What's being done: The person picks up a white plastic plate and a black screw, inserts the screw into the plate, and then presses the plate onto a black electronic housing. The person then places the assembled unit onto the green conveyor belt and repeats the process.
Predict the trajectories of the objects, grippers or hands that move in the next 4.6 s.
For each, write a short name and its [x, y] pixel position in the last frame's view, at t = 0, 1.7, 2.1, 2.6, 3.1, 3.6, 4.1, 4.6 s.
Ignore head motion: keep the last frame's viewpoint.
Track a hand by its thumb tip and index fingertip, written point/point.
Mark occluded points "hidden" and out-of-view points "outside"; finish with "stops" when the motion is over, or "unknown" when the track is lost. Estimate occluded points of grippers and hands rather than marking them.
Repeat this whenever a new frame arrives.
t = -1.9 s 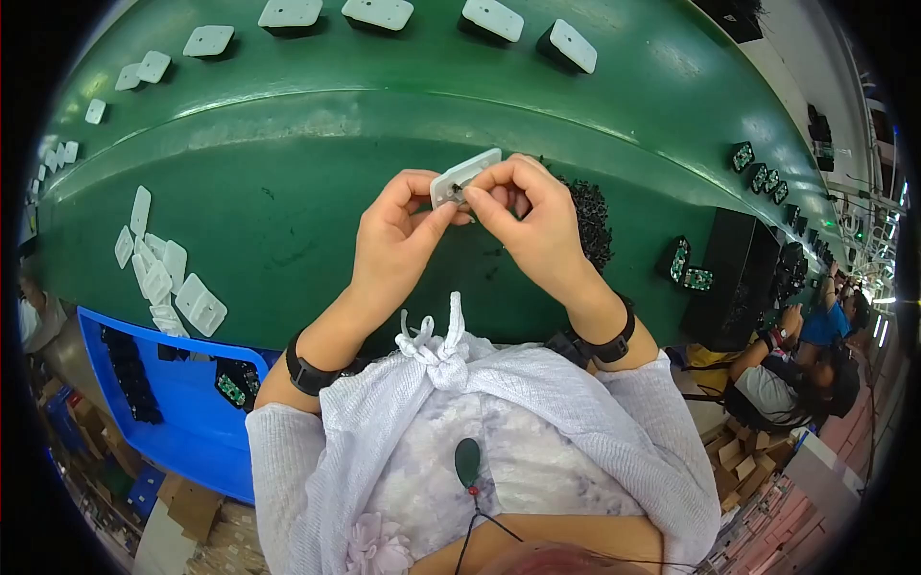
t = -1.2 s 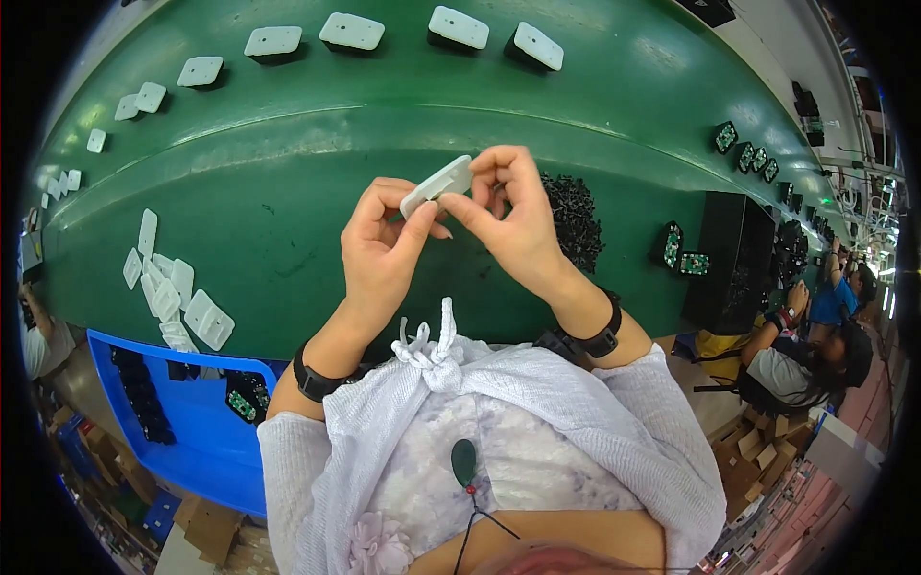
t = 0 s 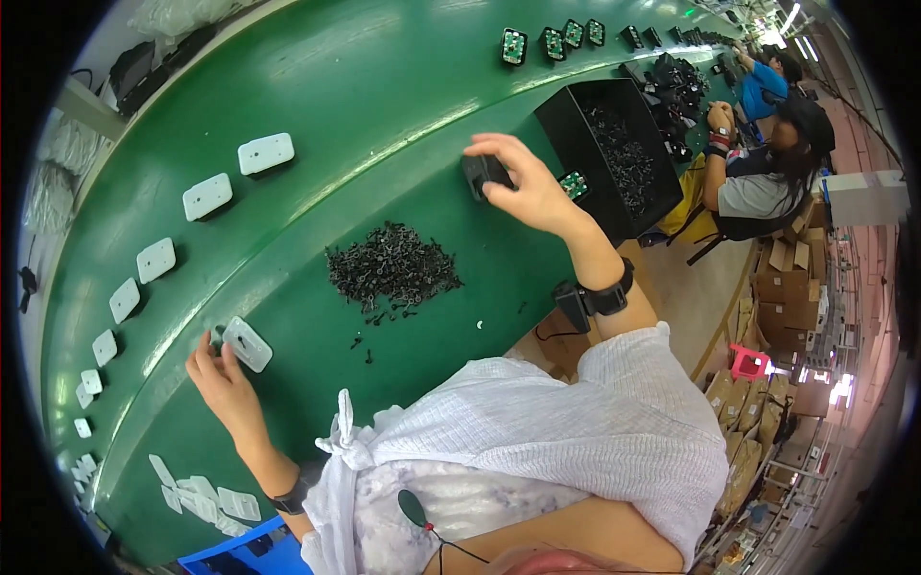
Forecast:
white plastic plate: [246, 344] hidden hidden hidden hidden [251, 370] stops
black electronic housing: [486, 172] [249, 345] [249, 345] [245, 357] [252, 335] [244, 345] [234, 357] [233, 353]
left hand: [223, 344]/[211, 332] [268, 378]/[245, 345] [269, 365]/[243, 338] [247, 374]/[235, 335] [265, 340]/[241, 319] [251, 362]/[251, 356] [254, 372]/[255, 367] [256, 370]/[254, 361]
right hand: [494, 185]/[474, 159] [289, 325]/[249, 338] [287, 320]/[243, 332] [265, 329]/[239, 329] [250, 307]/[236, 301] [230, 335]/[239, 328] [254, 359]/[233, 328] [258, 360]/[232, 327]

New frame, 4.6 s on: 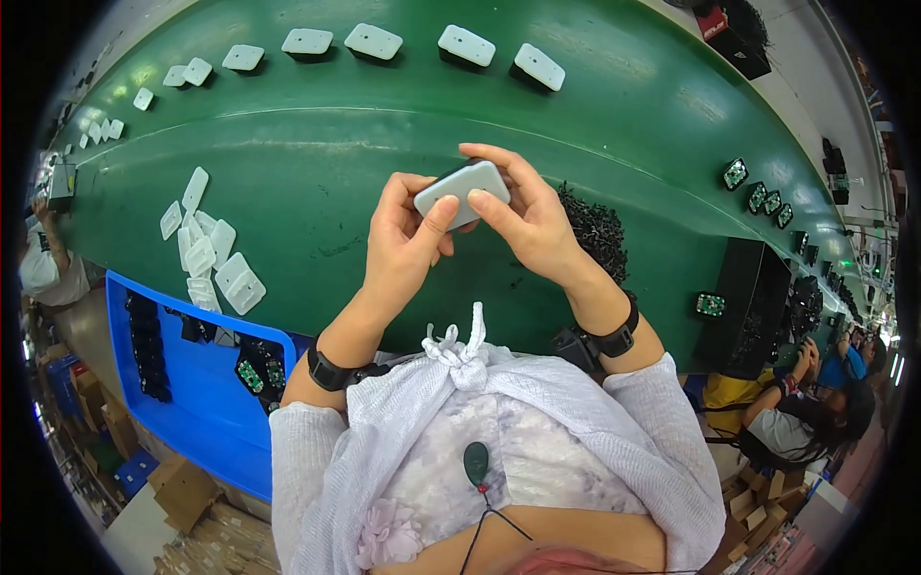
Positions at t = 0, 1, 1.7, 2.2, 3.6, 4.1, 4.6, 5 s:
white plastic plate: [462, 194] [602, 89] [578, 70] stops
white plastic plate: [194, 188] [191, 195] [209, 152] [379, 192] [492, 203] [490, 198] stops
black electronic housing: [458, 167] [598, 73] [553, 81] stops
small black screw: hidden hidden hidden hidden [500, 203] [498, 211] [482, 210] [478, 213]
left hand: [452, 198]/[441, 192] [185, 206]/[167, 202] [194, 172]/[193, 165] [341, 190]/[333, 169] [491, 210]/[498, 197] [477, 216]/[489, 200] [472, 210]/[476, 201] [475, 214]/[477, 208]
right hand: [476, 194]/[465, 151] [609, 88]/[611, 69] [614, 72]/[611, 64] [615, 217]/[617, 201] [514, 205]/[514, 198] [511, 211]/[511, 208] [499, 217]/[503, 214] [490, 214]/[501, 211]

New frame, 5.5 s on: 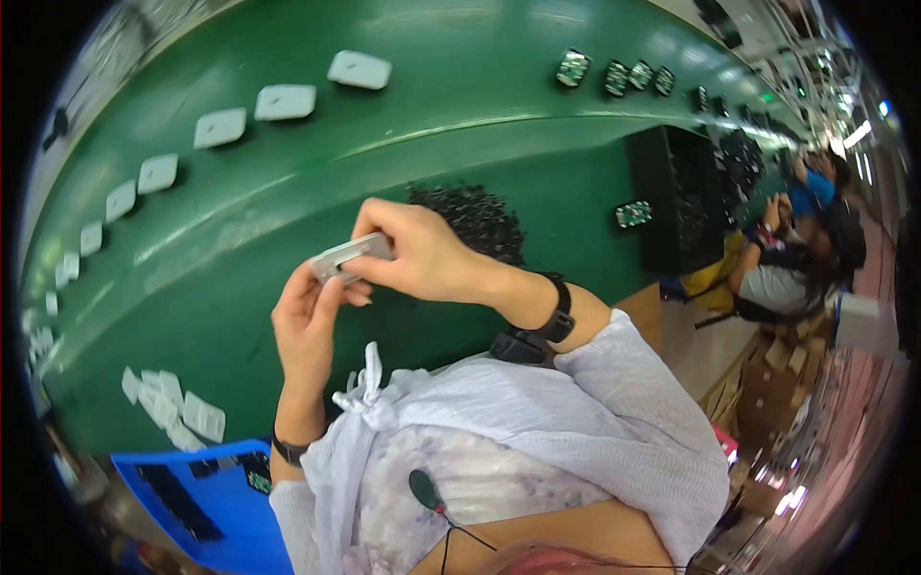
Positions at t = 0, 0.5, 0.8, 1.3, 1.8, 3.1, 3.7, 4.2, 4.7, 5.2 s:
white plastic plate: [350, 257] [287, 260] [286, 254] [320, 238] hidden [426, 115] [407, 110] [417, 68] [378, 78] [378, 78]
white plastic plate: [203, 417] [203, 417] [203, 417] [203, 417] [203, 417] hidden [208, 412] [187, 418] [260, 307] [333, 289]
black electronic housing: [573, 68] [566, 80] [542, 100] [348, 221] [309, 245] [406, 107] [391, 104] [404, 76] [383, 90] [383, 90]
small black screw: [340, 267] [279, 254] hidden hidden hidden hidden hidden hidden hidden hidden
left hand: [337, 273]/[342, 251] [260, 232]/[264, 223] [296, 262]/[258, 231] [291, 262]/[277, 222] [292, 274]/[301, 231] [204, 376]/[186, 375] [225, 426]/[201, 422] [188, 416]/[172, 413] [243, 313]/[252, 313] [316, 292]/[313, 278]
right hand: [355, 260]/[366, 239] [543, 60]/[568, 51] [536, 100]/[547, 79] [381, 223]/[359, 192] [341, 246]/[310, 229] [436, 92]/[426, 70] [417, 89]/[407, 63] [412, 62]/[405, 55] [410, 248]/[403, 237] [406, 280]/[395, 272]

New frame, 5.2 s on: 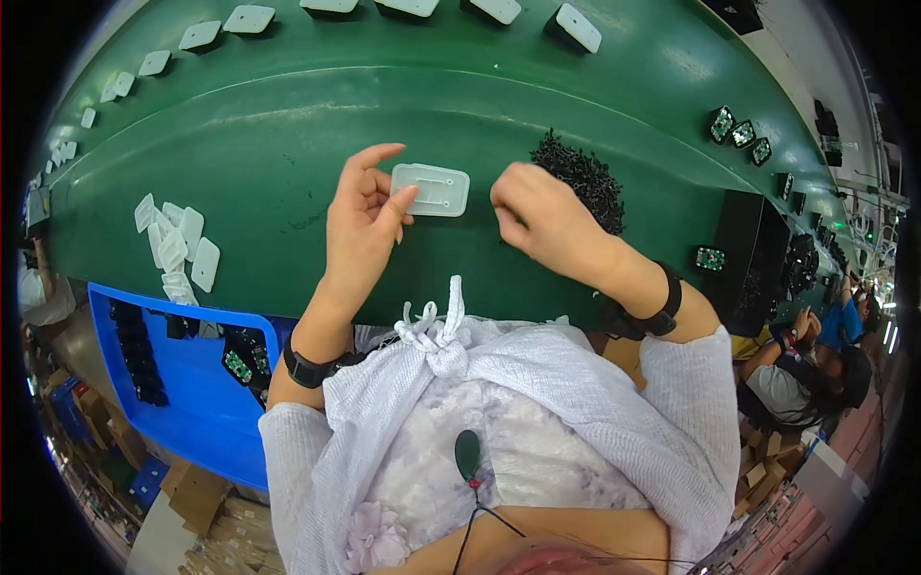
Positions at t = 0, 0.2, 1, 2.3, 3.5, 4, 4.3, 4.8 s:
white plastic plate: [430, 190] [447, 182] [459, 147] [460, 165] [440, 140] hidden hidden hidden
black electronic housing: [721, 124] [721, 124] [721, 124] [721, 124] [485, 129] [446, 136] stops
small black screw: hidden [475, 175] [456, 162] [451, 163] hidden hidden hidden hidden
left hand: [411, 186]/[413, 171] [438, 187]/[444, 173] [439, 166]/[439, 151] [424, 156]/[442, 143] [407, 153]/[417, 104] [396, 165]/[428, 127] [398, 169]/[430, 130] [392, 175]/[427, 130]
right hand: [503, 215]/[499, 202] [487, 180]/[489, 169] [474, 170]/[478, 167] [486, 162]/[502, 145] [514, 152]/[501, 114] [476, 158]/[446, 129] stops

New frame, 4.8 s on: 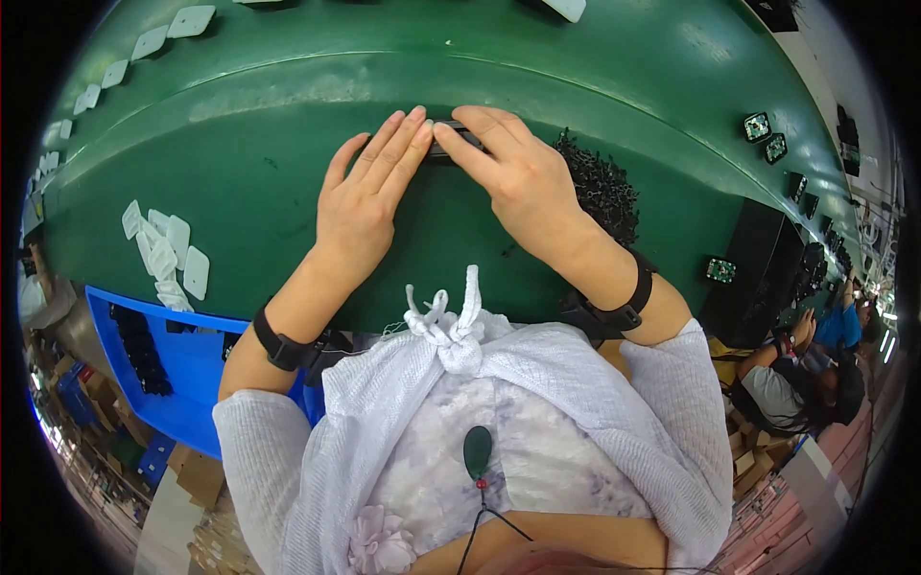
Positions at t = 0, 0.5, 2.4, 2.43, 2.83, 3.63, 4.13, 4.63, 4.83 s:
white plastic plate: hidden hidden [617, 27] [610, 27] [577, 9] stops
white plastic plate: [131, 218] [131, 218] [136, 216] [136, 215] [129, 228] [346, 144] [480, 172] [491, 167] [475, 173]
black electronic housing: [448, 142] [443, 118] [590, 19] [585, 22] [559, 23] stops
left hand: [387, 174]/[425, 125] [422, 133]/[416, 93] [128, 235]/[124, 198] [128, 234]/[124, 198] [126, 241]/[115, 217] [327, 156]/[317, 143] [459, 167]/[475, 153] [475, 179]/[504, 158] [458, 176]/[465, 163]
right hand: [488, 159]/[447, 127] [464, 118]/[447, 80] [613, 20]/[605, 2] [605, 17]/[597, 1] [612, 8]/outside [554, 152]/[567, 151] [580, 157]/[572, 137] [506, 187]/[505, 137] [491, 186]/[496, 158]

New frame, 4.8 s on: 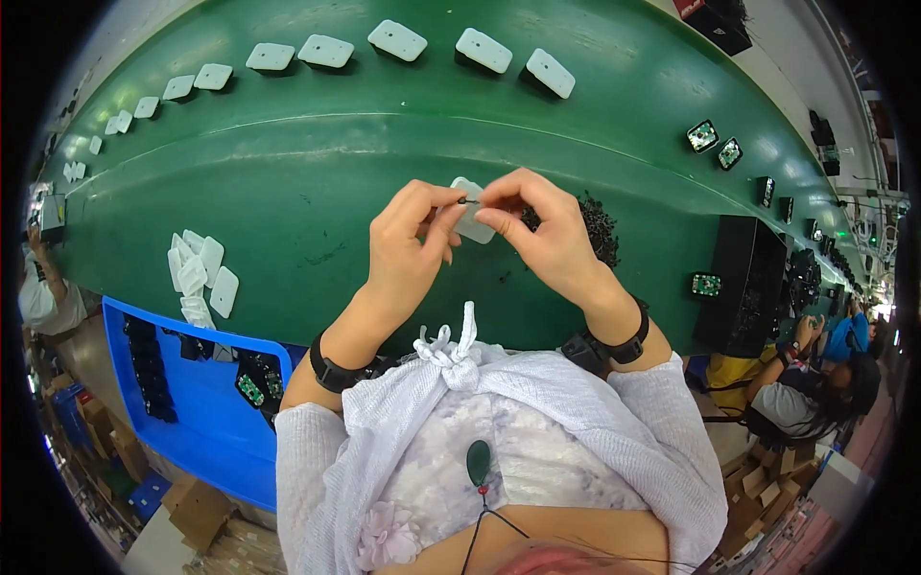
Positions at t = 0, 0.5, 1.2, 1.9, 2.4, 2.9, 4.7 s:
white plastic plate: [472, 210] [460, 202] [448, 181] [482, 192] [399, 189] [416, 182] [480, 185]
black electronic housing: [701, 135] [701, 135] [701, 135] [701, 135] [701, 135] [664, 110] [465, 153]
small black screw: [466, 201] [464, 199] hidden hidden [395, 181] hidden hidden
left hand: [458, 210]/[463, 198] [442, 203]/[439, 183] [440, 207]/[434, 197] [469, 209]/[457, 213] [379, 161]/[383, 161] [419, 211]/[402, 162] [450, 198]/[458, 194]
right hand: [484, 215]/[486, 192] [483, 208]/[490, 201] [455, 195]/[461, 196] [483, 197]/[501, 195] [584, 137]/[585, 131] [664, 102]/[670, 106] [464, 183]/[458, 140]

